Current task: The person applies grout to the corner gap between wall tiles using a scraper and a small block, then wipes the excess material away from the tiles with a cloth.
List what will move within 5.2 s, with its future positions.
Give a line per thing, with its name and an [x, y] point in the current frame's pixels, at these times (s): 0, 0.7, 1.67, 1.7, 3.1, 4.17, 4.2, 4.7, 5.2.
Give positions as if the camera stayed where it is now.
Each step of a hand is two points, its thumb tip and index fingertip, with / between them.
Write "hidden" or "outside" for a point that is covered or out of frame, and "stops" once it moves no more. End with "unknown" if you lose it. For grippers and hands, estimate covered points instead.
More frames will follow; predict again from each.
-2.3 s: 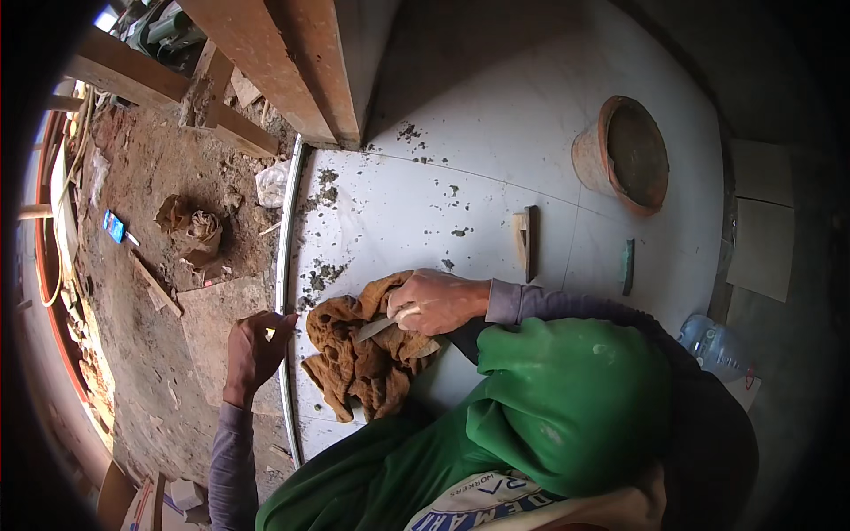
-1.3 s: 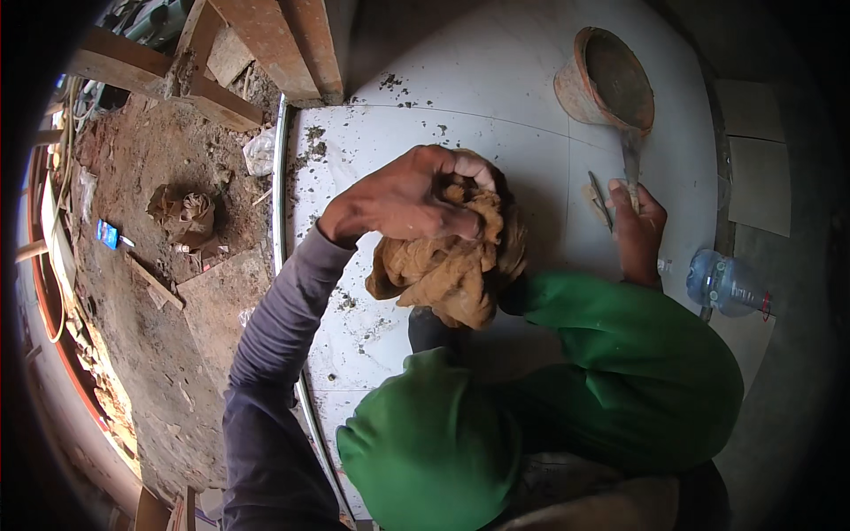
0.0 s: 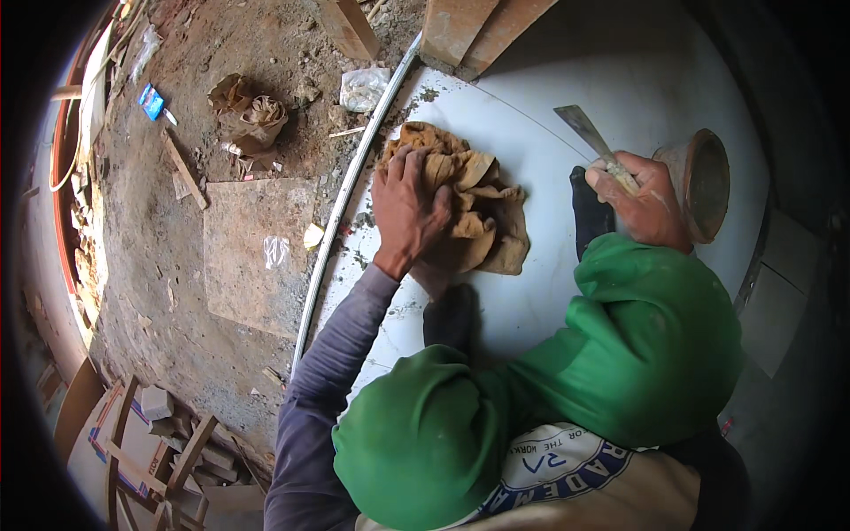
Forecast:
brown cloth rag: [462, 206] [403, 292] [446, 275] [446, 275] [513, 171] [584, 58] [586, 53] [606, 8] [600, 16]
metal scraper with wooden handle: [598, 146] [590, 111] [662, 126] [668, 122] [647, 117] stops
left hand: [444, 192]/[428, 148] [366, 289]/[356, 261] [420, 217]/[399, 205] [429, 216]/[408, 207] [544, 130]/[548, 136] [581, 12]/[572, 10] [576, 4]/[566, 4] [575, 8]/[568, 4] [576, 13]/[566, 8]
right hand: [593, 176]/[596, 187] [601, 130]/[597, 138] [661, 137]/[661, 136] [667, 133]/[666, 135] [592, 118]/[573, 122] outside outside outside outside

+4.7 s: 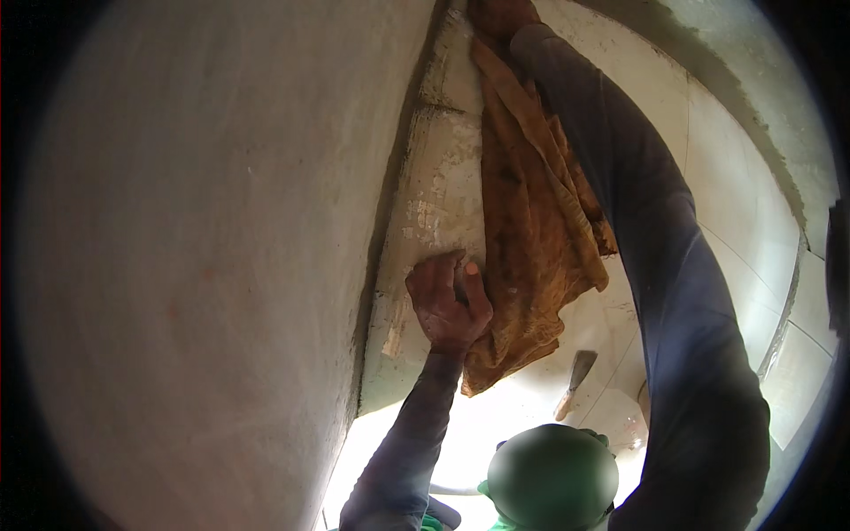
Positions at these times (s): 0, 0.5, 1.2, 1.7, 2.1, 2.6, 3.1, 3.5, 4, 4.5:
brown cloth rag: [531, 226] [529, 228] [522, 249] [530, 277] [528, 246] [516, 252] [509, 220] [531, 228] [524, 225] [530, 217]
right hand: [492, 14]/outside [479, 6]/outside [460, 67]/[464, 58] [462, 120]/[469, 118] [480, 82]/[495, 87] [454, 91]/[464, 84] [470, 22]/[482, 19] [476, 45]/[492, 45] [466, 16]/[475, 10] [477, 2]/outside

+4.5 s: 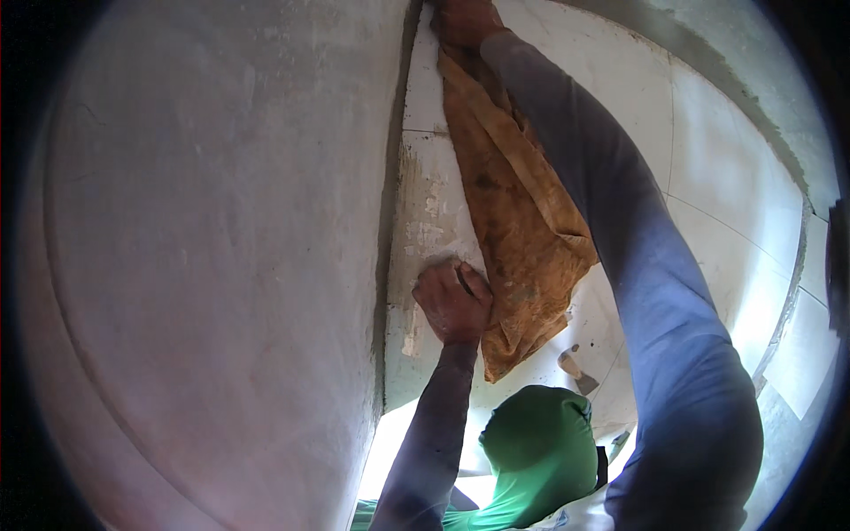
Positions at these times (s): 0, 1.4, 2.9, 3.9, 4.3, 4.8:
brown cloth rag: [515, 219] [517, 221] [534, 245] [579, 273] [574, 260] [561, 280]
left hand: [468, 268]/[457, 266] [467, 266]/[458, 265] [463, 262]/[453, 261] [419, 471]/[411, 471] [413, 496]/[411, 499] [399, 492]/[397, 493]
right hand: [440, 14]/outside [445, 33]/[443, 6] [426, 68]/[433, 49] [438, 247]/[427, 229] [427, 252]/[416, 237] [429, 259]/[412, 239]

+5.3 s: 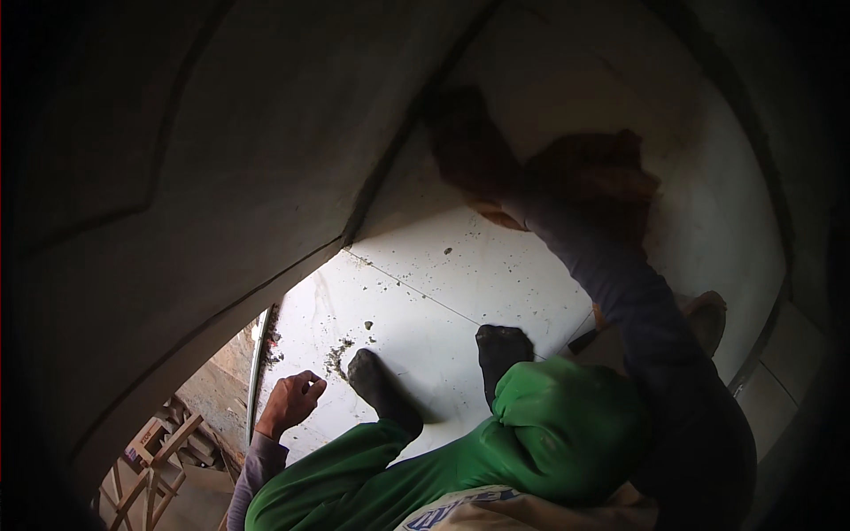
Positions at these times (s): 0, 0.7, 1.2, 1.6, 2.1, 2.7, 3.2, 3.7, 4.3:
brown cloth rag: [591, 173] [543, 202] [582, 181] [555, 238] [547, 239] [541, 238] [550, 234] [542, 199] [520, 190]
left hand: [323, 384]/[319, 387] [318, 382]/[313, 385] [323, 387]/[320, 388] [325, 388]/[322, 389] [323, 397]/[320, 399] [323, 409]/[322, 412] [317, 407]/[317, 411] [322, 390]/[319, 395] [327, 398]/[327, 402]
right hand: [455, 136]/[448, 116] [498, 143]/[489, 122] [467, 122]/[466, 107] [395, 245]/[391, 234] [397, 259]/[395, 258] [405, 261]/[401, 255] [420, 204]/[410, 181] [487, 81]/[486, 61] [468, 103]/[466, 81]

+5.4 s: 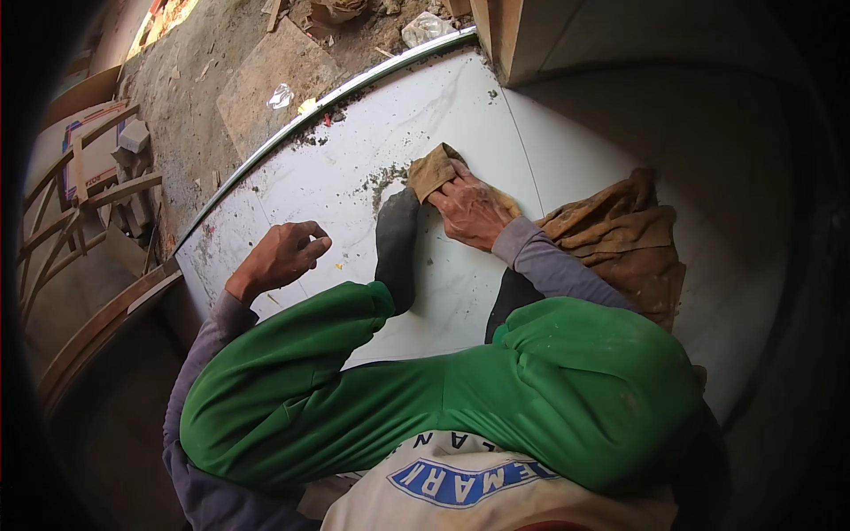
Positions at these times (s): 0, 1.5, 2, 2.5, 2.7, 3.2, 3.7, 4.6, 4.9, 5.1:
brown cloth rag: [604, 239] [631, 257] [644, 229] [667, 236] [673, 226] [676, 207] [680, 208] [678, 212] stops
left hand: [327, 242]/[323, 246] [609, 197]/[604, 185] [679, 133]/[688, 115] [681, 135]/[683, 114] stops
right hand: [446, 203]/[437, 193] [673, 225]/[682, 222] [717, 175]/[726, 173] [724, 199]/[727, 197] [730, 153]/[732, 153] [716, 115]/[723, 113] [717, 116]/[723, 110] [724, 125]/[729, 126] [714, 113]/[718, 116] [721, 108]/[724, 108]

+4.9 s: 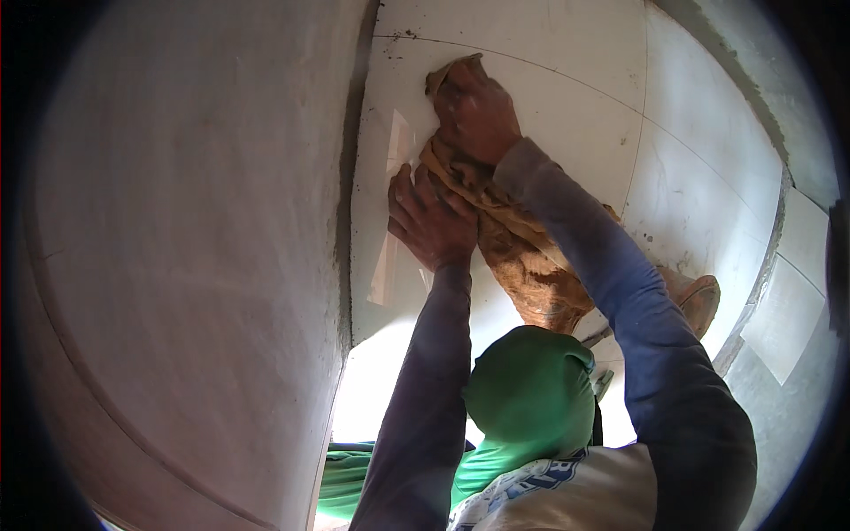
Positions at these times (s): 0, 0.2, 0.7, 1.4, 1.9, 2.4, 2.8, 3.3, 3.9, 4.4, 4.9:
brown cloth rag: [521, 246] [525, 231] [522, 248] [521, 256] [526, 272] [539, 213] [537, 232] [569, 256] [561, 168] [567, 139] [580, 141]
left hand: [446, 186]/[423, 165] [453, 185]/[430, 163] [452, 185]/[424, 164] [451, 185]/[423, 164] [468, 250]/[451, 230] [485, 294]/[455, 274] [495, 318]/[476, 306] [476, 152]/[454, 127] [480, 121]/[447, 95] [479, 124]/[446, 98] [466, 124]/[431, 100]
right hand: [436, 97]/[443, 85] [435, 68]/[437, 56] [412, 99]/[409, 83] [396, 50]/[397, 33] [380, 136]/[375, 115] [389, 218]/[375, 200] [415, 260]/[403, 246] [510, 110]/[508, 84] outside outside outside

